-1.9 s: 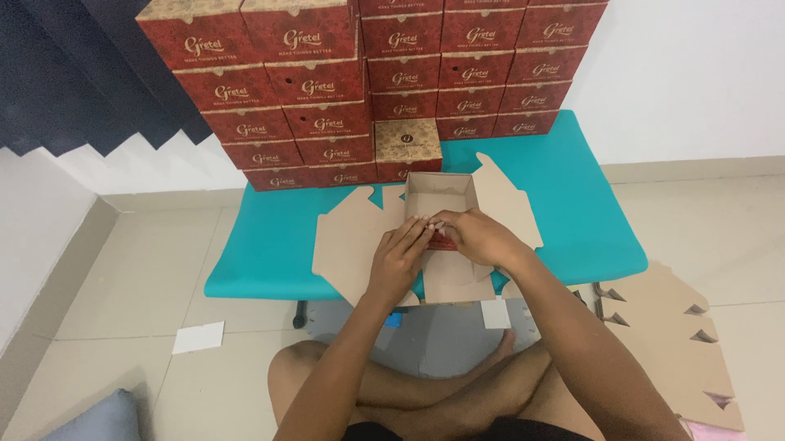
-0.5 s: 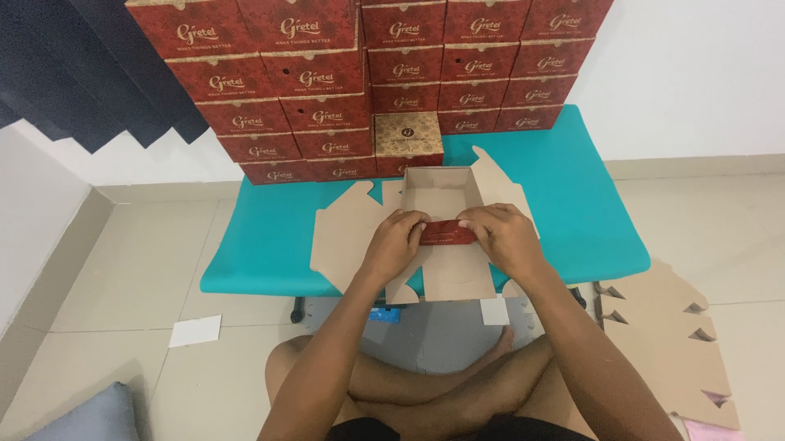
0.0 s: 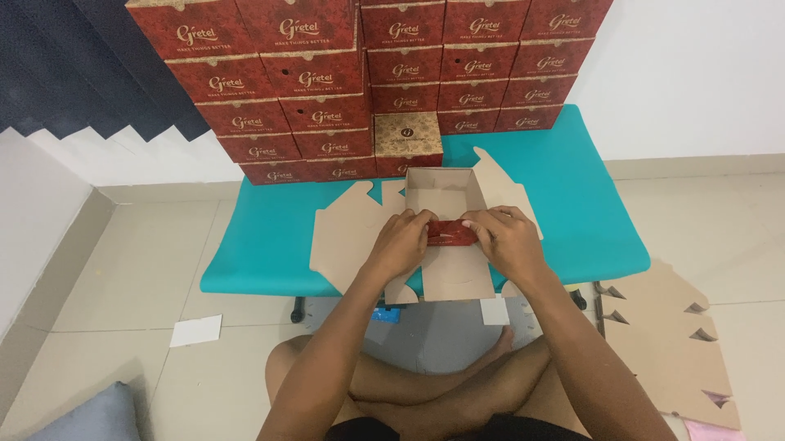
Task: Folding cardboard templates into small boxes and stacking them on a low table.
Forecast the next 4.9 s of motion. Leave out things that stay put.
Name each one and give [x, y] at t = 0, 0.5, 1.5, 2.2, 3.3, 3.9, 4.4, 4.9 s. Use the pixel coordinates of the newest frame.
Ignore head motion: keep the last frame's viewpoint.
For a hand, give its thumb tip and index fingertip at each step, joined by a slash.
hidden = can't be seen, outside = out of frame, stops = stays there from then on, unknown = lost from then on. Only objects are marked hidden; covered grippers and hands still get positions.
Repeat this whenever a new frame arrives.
red and tan cardboard box: [445, 206] [444, 205] [472, 237] [437, 226] [439, 217] [432, 203] [401, 118] [401, 119]
left hand: [419, 230]/[431, 224] [427, 232]/[437, 231] [417, 207]/[415, 196] [400, 211]/[394, 198] [407, 237]/[417, 223] [401, 221]/[392, 200] [379, 153]/[360, 151] [377, 160]/[363, 156]
right hand: [471, 221]/[465, 219] [458, 233]/[452, 225] [559, 200]/[582, 171] [479, 209]/[482, 179] [472, 234]/[466, 221] [462, 225]/[476, 200] [423, 140]/[442, 117] [413, 156]/[440, 135]

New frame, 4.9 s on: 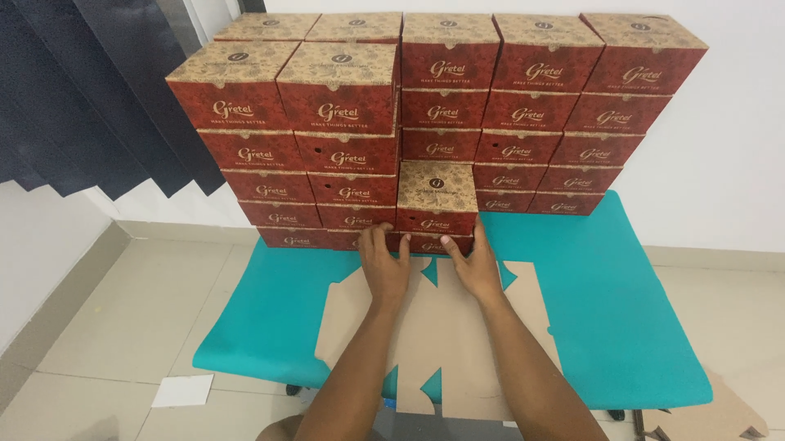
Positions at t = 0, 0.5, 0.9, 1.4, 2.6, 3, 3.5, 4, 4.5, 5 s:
red and tan cardboard box template: [432, 328] [432, 328] [432, 328] [432, 328] [445, 323] [445, 319] [446, 320] [464, 315] [469, 313] [468, 307]
left hand: [406, 235]/[392, 229] [399, 239]/[358, 211] [403, 241]/[384, 218] [402, 235]/[390, 220] [414, 403]/[413, 367] [412, 371]/[409, 348] [410, 364]/[415, 358] [449, 350]/[446, 345] [468, 355]/[474, 349] [445, 338]/[456, 328]
right hand: [445, 235]/[474, 213] [448, 237]/[474, 213] [448, 235]/[476, 214] [501, 430]/[474, 358] [512, 357]/[500, 364] [510, 356]/[496, 357] [508, 356]/[496, 355] [503, 360]/[491, 359] [497, 351]/[485, 358] [574, 435]/[551, 352]

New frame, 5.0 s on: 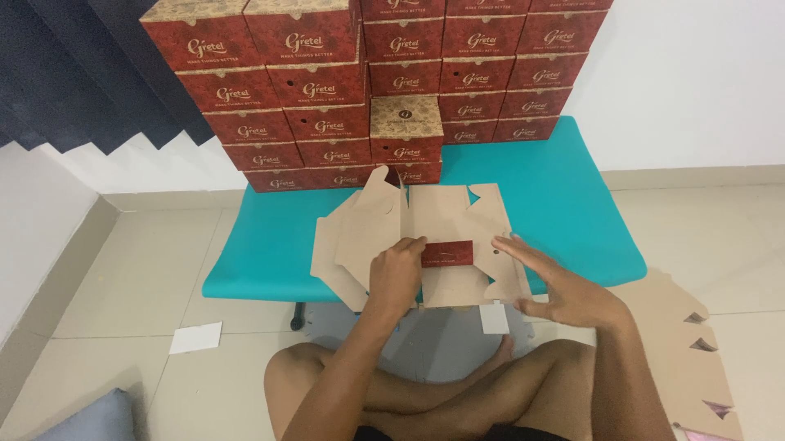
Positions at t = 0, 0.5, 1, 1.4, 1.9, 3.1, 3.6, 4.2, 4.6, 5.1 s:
red and tan cardboard box template: [435, 223] [432, 223] [435, 220] [436, 220] [438, 218] [461, 207] [456, 240] [456, 230] [452, 229] [456, 223]
left hand: [415, 248]/[425, 240] [425, 249]/[426, 250] [421, 242]/[427, 243] [431, 249]/[434, 248] [435, 255]/[441, 251] [427, 277]/[448, 256] [412, 289]/[418, 282] [419, 261]/[418, 258] [425, 248]/[422, 246] [431, 253]/[435, 248]
right hand: [519, 302]/[500, 241] [478, 256]/[472, 251] [484, 245]/[476, 245] [476, 246]/[469, 244] [467, 251]/[456, 244] [396, 203]/[417, 174] [475, 300]/[454, 264] [460, 253]/[452, 254] [454, 247]/[442, 251] [459, 247]/[441, 245]

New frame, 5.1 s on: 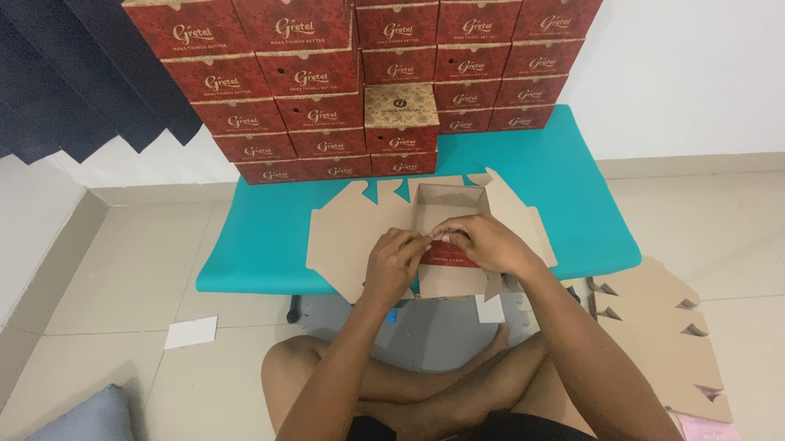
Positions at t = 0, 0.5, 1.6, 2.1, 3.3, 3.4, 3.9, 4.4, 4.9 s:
red and tan cardboard box template: [451, 214] [453, 220] [443, 217] [448, 221] [417, 219] [421, 216] stops
left hand: [426, 245]/[430, 240] [432, 245]/[433, 247] [435, 255]/[431, 244] [411, 194]/[404, 183] [380, 213]/[374, 196] [379, 216]/[380, 202] [402, 206]/[376, 189] [396, 203]/[384, 188] [400, 222]/[391, 202]
right hand: [454, 239]/[436, 237] [481, 247]/[474, 248] [465, 248]/[460, 244] [527, 241]/[539, 232] [455, 210]/[462, 184] [461, 219]/[463, 189] [463, 203]/[471, 190] [464, 220]/[464, 200] [464, 221]/[453, 205]

